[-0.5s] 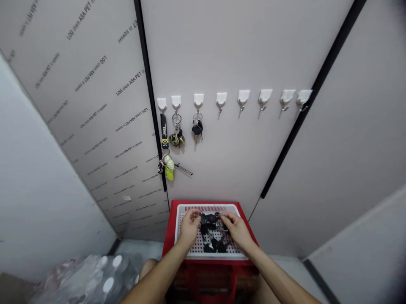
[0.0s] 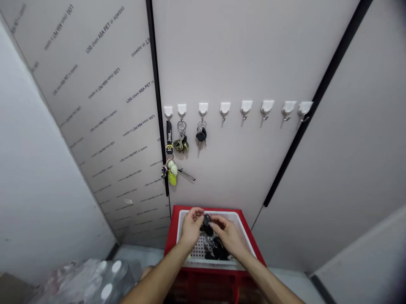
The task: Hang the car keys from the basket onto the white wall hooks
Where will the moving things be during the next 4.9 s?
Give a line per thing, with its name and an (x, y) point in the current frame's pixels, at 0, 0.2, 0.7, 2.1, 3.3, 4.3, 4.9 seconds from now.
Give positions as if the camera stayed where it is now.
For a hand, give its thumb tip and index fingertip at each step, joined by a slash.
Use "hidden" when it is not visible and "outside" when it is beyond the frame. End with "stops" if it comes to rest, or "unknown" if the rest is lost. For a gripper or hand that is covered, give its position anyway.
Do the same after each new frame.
bunch of black-headed keys: (207, 225) (210, 219) (221, 151) (224, 127) (222, 133) stops
black keys with red-marked fob: (220, 227) (220, 227) (220, 227) (220, 227) (214, 222) (241, 160) (242, 133)
left hand: (204, 218)/(204, 212) (205, 212)/(205, 206) (218, 151)/(220, 146) (214, 134)/(222, 124) (201, 233)/(204, 227) (239, 159)/(235, 146) (245, 146)/(241, 135)
right hand: (211, 223)/(206, 220) (212, 215)/(209, 214) (224, 140)/(222, 142) (229, 117)/(225, 115) (220, 228)/(217, 222) (246, 149)/(244, 147) (253, 123)/(247, 119)

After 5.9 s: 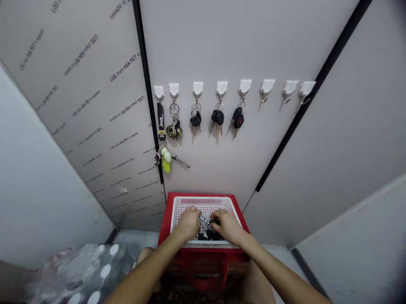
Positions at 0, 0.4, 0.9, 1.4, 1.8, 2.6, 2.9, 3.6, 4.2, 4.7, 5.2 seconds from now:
keys with silver clip: (208, 225) (206, 224) (226, 190) (264, 122) (258, 126) stops
small black key set: (195, 216) (195, 216) (195, 216) (195, 216) (195, 216) (197, 215) (200, 209) (263, 134) (288, 105) (283, 112) (279, 114)
left hand: (199, 222)/(202, 215) (200, 222)/(204, 216) (221, 195)/(220, 178) (264, 141)/(266, 123) (242, 157)/(243, 144) (190, 215)/(197, 211) (196, 209)/(201, 207) (258, 145)/(259, 134) (280, 149)/(281, 133) (217, 188)/(218, 180) (200, 237)/(204, 226)
right hand: (212, 224)/(210, 220) (214, 223)/(212, 223) (230, 184)/(231, 187) (270, 105)/(272, 106) (264, 116)/(262, 114) (199, 219)/(199, 216) (201, 213)/(197, 214) (269, 129)/(268, 131) (294, 97)/(294, 97) (295, 104)/(289, 103) (215, 241)/(209, 234)

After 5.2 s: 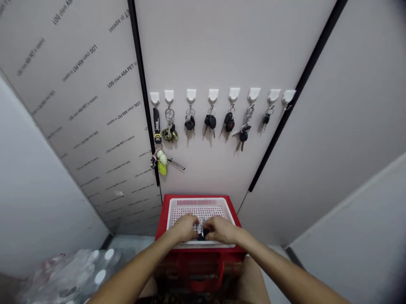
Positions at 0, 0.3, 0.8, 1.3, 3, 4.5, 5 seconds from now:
black keys on ring: (190, 123) (190, 123) (190, 123) (190, 123) (190, 123) (195, 105) (199, 167)
bunch of black-headed keys: (210, 122) (210, 122) (210, 122) (210, 122) (210, 122) (211, 89) (208, 159)
black keys with long fob: (203, 234) (212, 231) (206, 210) (213, 196) (281, 119) stops
left hand: (195, 236)/(199, 225) (197, 237)/(201, 234) (200, 203)/(199, 204) (206, 190)/(204, 191) (219, 141)/(202, 109) (207, 95)/(205, 93) unknown
right hand: (209, 239)/(204, 233) (216, 219)/(208, 219) (210, 215)/(209, 216) (221, 194)/(219, 199) (235, 147)/(246, 116) (221, 78)/(215, 85) unknown

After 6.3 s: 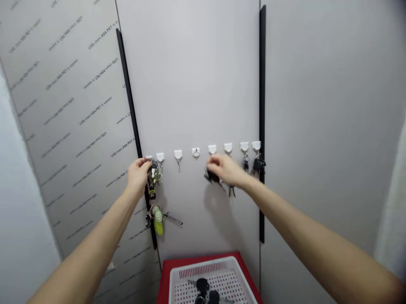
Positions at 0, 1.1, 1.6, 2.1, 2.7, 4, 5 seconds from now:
lanyard keychain with neon yellow tag: (155, 210) (155, 210) (155, 210) (155, 210) (144, 203) outside outside
key bunch with brass rings: (155, 171) outside stops
black keys with red-marked fob: (214, 176) (225, 289) (225, 289) (225, 289) hidden hidden hidden
keys with silver clip: (231, 186) (236, 161) (225, 203) (190, 292) (190, 292) hidden hidden
black keys with long fob: (258, 165) (260, 152) (265, 157) (227, 204) (219, 292) (222, 287) (222, 287)
left hand: (154, 164)/(155, 162) (231, 157)/(234, 160) (225, 195)/(225, 199) (178, 237)/(181, 230) (140, 168)/(142, 171) (179, 190)/(187, 215) (189, 294)/(191, 285)
right hand: (209, 167)/(206, 170) (258, 154)/(256, 150) (276, 157)/(270, 156) (236, 200)/(230, 198) (224, 295)/(218, 295) (208, 188)/(207, 214) (192, 278)/(201, 297)

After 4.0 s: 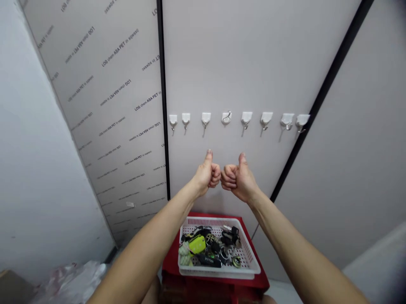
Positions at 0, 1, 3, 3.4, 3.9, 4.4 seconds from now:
lanyard keychain with neon yellow tag: (194, 243) (198, 246) (180, 171) (171, 170) (175, 170) (175, 170)
left hand: (209, 151)/(215, 175) (200, 234)/(201, 229) (175, 144)/(176, 143) (172, 178)/(170, 168) (202, 236)/(202, 228) (204, 229)/(206, 232)
right hand: (242, 154)/(236, 177) (202, 224)/(208, 238) (172, 132)/(171, 129) (193, 193)/(189, 192) (211, 235)/(209, 232) (208, 220)/(205, 220)

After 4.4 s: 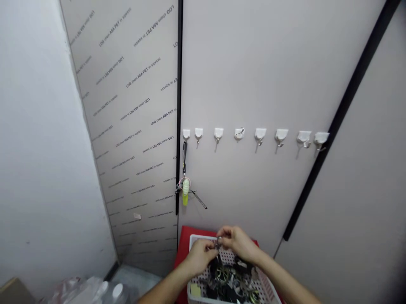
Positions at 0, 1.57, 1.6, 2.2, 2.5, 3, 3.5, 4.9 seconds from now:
keys with silver clip: (216, 253) (196, 161) stops
left hand: (217, 252)/(218, 256) (197, 173)/(195, 163) (197, 175)/(195, 165) (212, 272)/(216, 259) (206, 258)/(212, 254) (205, 267)/(211, 263) (217, 224)/(215, 228) (213, 158)/(216, 152)
right hand: (221, 241)/(218, 241) (240, 145)/(238, 130) (239, 147)/(237, 132) (231, 264)/(220, 254) (219, 281)/(213, 257) (226, 264)/(221, 260) (220, 239)/(213, 230) (222, 145)/(218, 147)

